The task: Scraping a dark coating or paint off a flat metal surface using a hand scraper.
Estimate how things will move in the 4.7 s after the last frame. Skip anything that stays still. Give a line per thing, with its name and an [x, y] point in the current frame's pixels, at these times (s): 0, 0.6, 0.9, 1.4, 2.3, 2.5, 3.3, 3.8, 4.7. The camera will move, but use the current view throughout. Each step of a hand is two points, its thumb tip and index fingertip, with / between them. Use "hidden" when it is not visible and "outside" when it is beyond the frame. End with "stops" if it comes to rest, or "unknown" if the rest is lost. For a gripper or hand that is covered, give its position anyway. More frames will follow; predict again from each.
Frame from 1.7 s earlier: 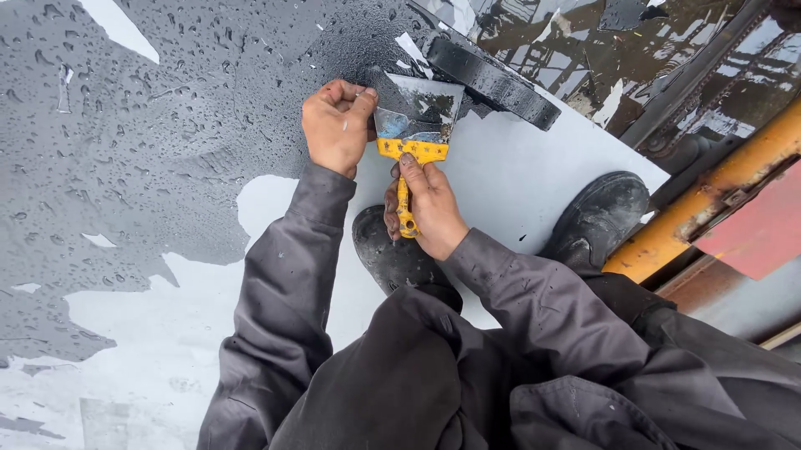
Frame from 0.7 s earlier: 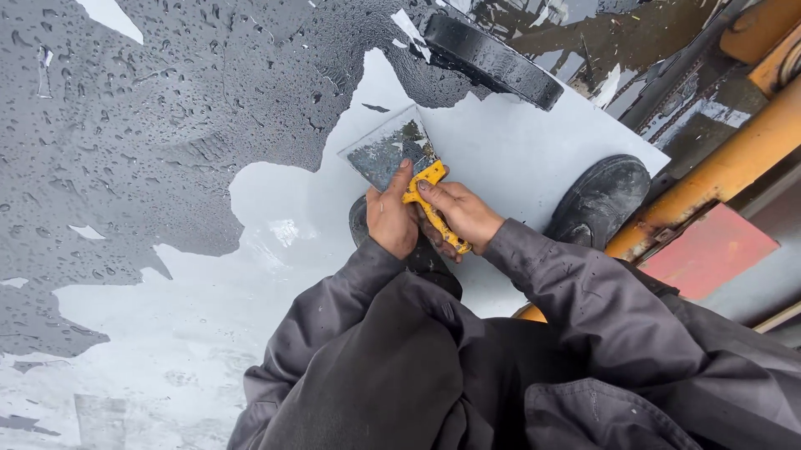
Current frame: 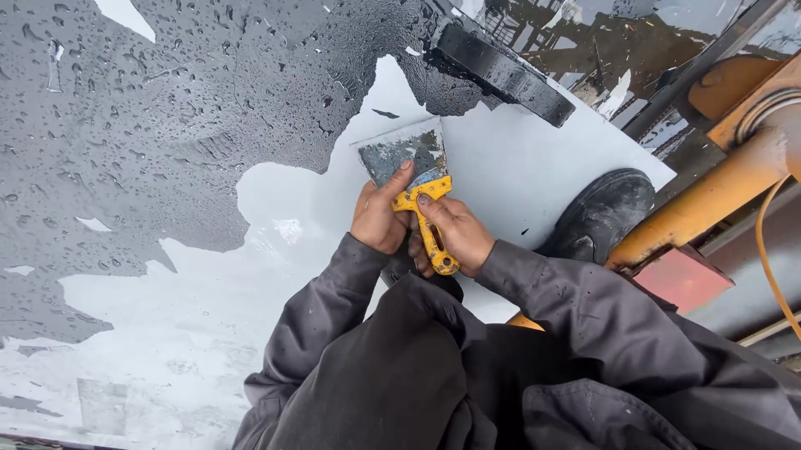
yellow-handled metal scraper: [416, 185] [409, 180] [406, 174] [393, 98] [440, 138] [448, 188] [459, 178] [449, 145] [491, 170]
left hand: [403, 165]/[418, 171] [389, 157]/[395, 157] [385, 155]/[394, 154] [369, 70]/[375, 75] [418, 126]/[426, 127] [430, 173]/[435, 170] [446, 150]/[449, 164] [440, 116]/[446, 124] [475, 148]/[479, 157]
right hand: [425, 197]/[415, 223] [406, 192]/[401, 216] [407, 190]/[401, 214] [396, 114]/[389, 149] [446, 157]/[448, 160] [450, 199]/[449, 193] [457, 183]/[472, 173] [441, 151]/[454, 150] [494, 178]/[498, 160]

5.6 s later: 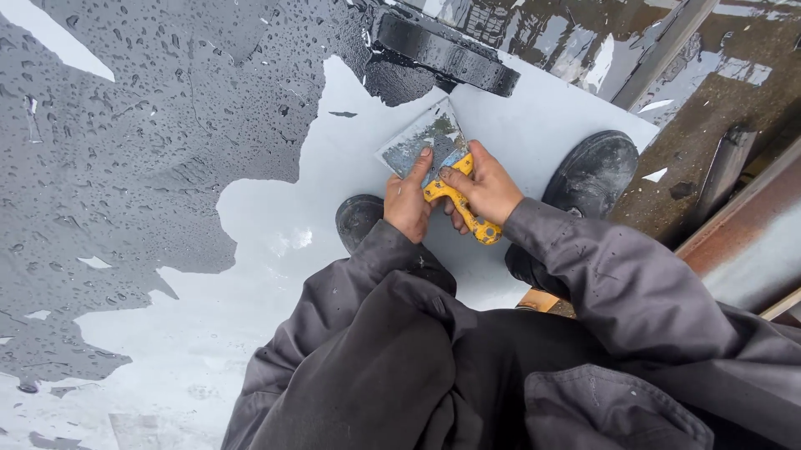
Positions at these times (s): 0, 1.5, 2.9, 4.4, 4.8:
yellow-handled metal scraper: [441, 167] [455, 154] [468, 159] [479, 147] [471, 144]
left hand: [420, 149]/[432, 156] [418, 133]/[409, 134] [423, 153]/[428, 174] [430, 140]/[439, 161] [423, 141]/[431, 163]
right hand: [444, 171]/[448, 157] [468, 136]/[459, 143] [475, 154]/[481, 152] [481, 137]/[489, 131] [470, 139]/[487, 124]

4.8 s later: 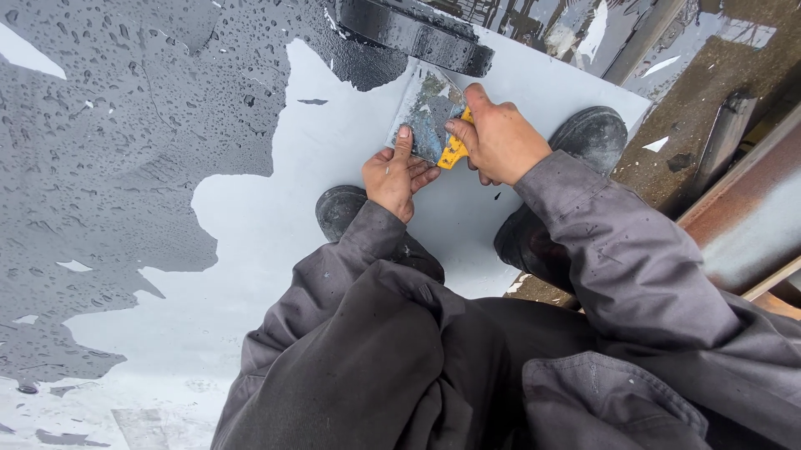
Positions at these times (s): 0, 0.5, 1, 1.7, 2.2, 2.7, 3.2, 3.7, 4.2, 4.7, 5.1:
yellow-handled metal scraper: [452, 131] [461, 130] [449, 127] [457, 128] [440, 125] [451, 130] [353, 121] [416, 167] [389, 169] [355, 168] [332, 146]
left hand: [402, 131]/[413, 152] [410, 140]/[422, 155] [401, 134]/[410, 154] [409, 137]/[418, 156] [391, 138]/[404, 155] [403, 143]/[418, 155] [313, 134]/[343, 133] [380, 148]/[383, 139] [362, 148]/[361, 169] [326, 142]/[328, 132] [309, 124]/[306, 112]
right hand: [448, 127]/[466, 110] [484, 150]/[483, 145] [467, 147]/[475, 135] [479, 147]/[484, 138] [458, 147]/[467, 133] [470, 146]/[478, 139] [381, 138]/[391, 132] [430, 186]/[423, 196] [400, 185]/[403, 204] [376, 175]/[374, 182] [342, 150]/[347, 156]

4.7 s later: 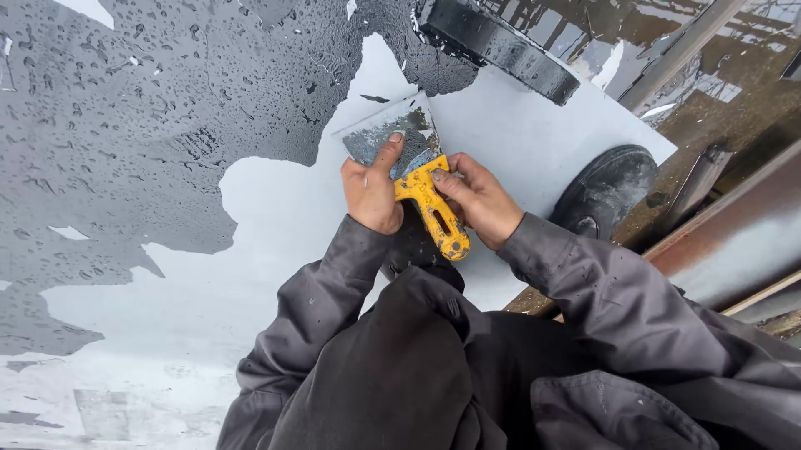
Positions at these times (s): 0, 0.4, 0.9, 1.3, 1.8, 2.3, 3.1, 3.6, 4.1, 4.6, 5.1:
yellow-handled metal scraper: [416, 170] [396, 144] [393, 106] [385, 101] [379, 153] [394, 108] [412, 123] [418, 101] [412, 129] [406, 151] [429, 106]
left hand: [395, 139]/[397, 129] [379, 117]/[377, 105] [383, 66]/[383, 60] [360, 61]/[363, 53] [364, 118]/[364, 108] [386, 69]/[386, 61] [413, 75]/[413, 68] [409, 71]/[407, 65] [405, 91]/[403, 77] [398, 114]/[398, 107] [420, 83]/[420, 69]
right hand: [435, 180]/[427, 187] [408, 150]/[404, 156] [399, 114]/[400, 121] [382, 109]/[402, 103] [389, 156]/[388, 162] [405, 114]/[400, 122] [427, 118]/[416, 124] [433, 113]/[417, 121] [428, 132]/[411, 134] [424, 150]/[410, 153] [447, 118]/[430, 125]

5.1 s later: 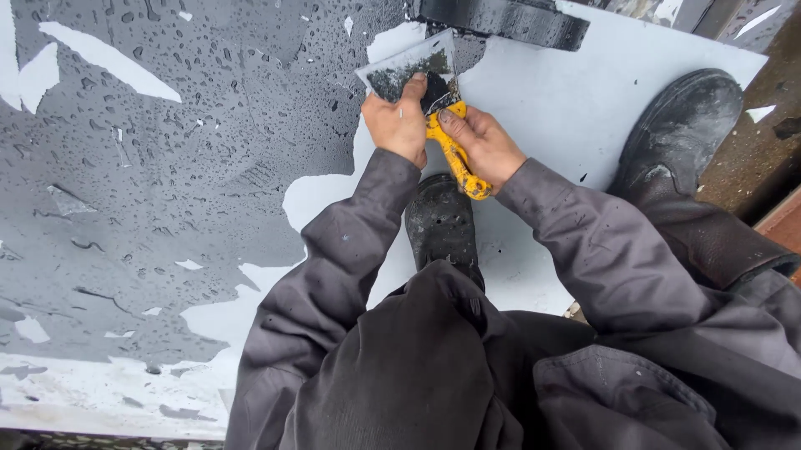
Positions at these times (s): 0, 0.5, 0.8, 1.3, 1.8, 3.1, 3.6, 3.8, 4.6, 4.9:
yellow-handled metal scraper: [436, 109] [433, 138] [445, 100] [420, 162] [419, 111] [402, 145] [411, 119] [462, 97] [425, 170] [433, 163]
left hand: [421, 89]/[419, 76] [414, 110]/[411, 98] [423, 94]/[420, 85] [399, 133]/[404, 129] [401, 76]/[408, 76] [394, 107]/[394, 95] [407, 75]/[410, 65] [467, 54]/[469, 46] [398, 160]/[406, 156] [405, 157]/[413, 153]
right hand: [454, 116]/[443, 125] [446, 146]/[434, 150] [457, 129]/[444, 131] [423, 148]/[432, 142] [415, 108]/[418, 106] [422, 118]/[411, 114] [432, 95]/[415, 91] [483, 82]/[466, 80] [421, 183]/[427, 155] [435, 173]/[442, 162]

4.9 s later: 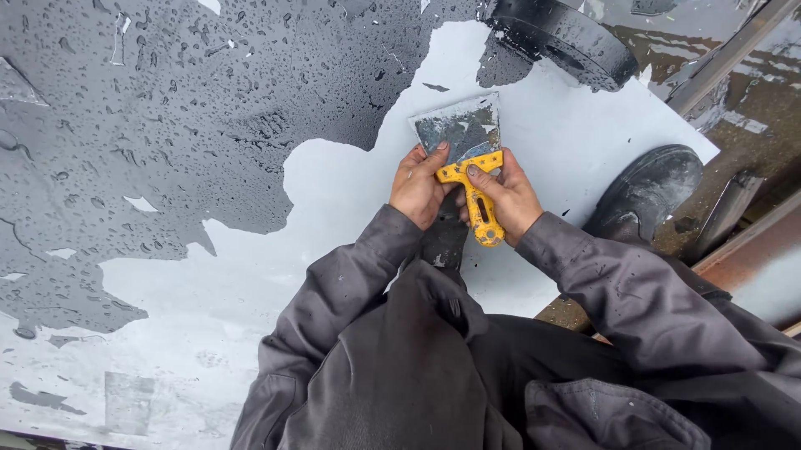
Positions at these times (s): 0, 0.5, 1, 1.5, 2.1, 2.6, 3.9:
yellow-handled metal scraper: [468, 160] [439, 129] [382, 118] [451, 118] [421, 69] [444, 89] [425, 102]
left hand: [440, 147]/[448, 146] [409, 112]/[417, 108] [335, 132]/[378, 125] [425, 121]/[426, 132] [399, 61]/[403, 79] [429, 83]/[426, 97] [413, 103]/[408, 123]
right hand: [472, 169]/[477, 161] [441, 150]/[435, 149] [392, 135]/[382, 141] [442, 149]/[439, 142] [422, 93]/[412, 98] [442, 110]/[436, 117] [433, 130]/[422, 136]

